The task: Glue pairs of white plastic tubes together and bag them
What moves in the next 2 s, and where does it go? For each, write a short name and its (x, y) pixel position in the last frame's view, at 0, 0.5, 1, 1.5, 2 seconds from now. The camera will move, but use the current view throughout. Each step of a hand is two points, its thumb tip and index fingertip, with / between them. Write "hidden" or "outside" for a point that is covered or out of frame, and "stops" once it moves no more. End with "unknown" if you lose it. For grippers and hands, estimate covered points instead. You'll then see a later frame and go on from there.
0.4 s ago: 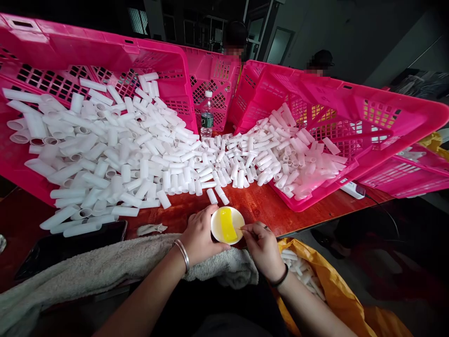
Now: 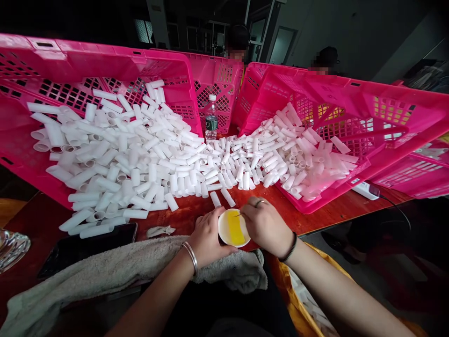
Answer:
white plastic tube: (171, 202) (170, 205) (197, 231) (221, 224) (221, 225)
white plastic tube: (228, 197) (227, 199) (262, 215) (240, 216) (240, 219)
left hand: (236, 251)/(227, 209) (163, 205)/(176, 202) (199, 233)/(201, 234) (236, 255)/(226, 219) (234, 254)/(227, 219)
right hand: (245, 216)/(240, 218) (225, 191)/(230, 189) (265, 215)/(264, 214) (251, 222)/(240, 211) (250, 221)/(243, 218)

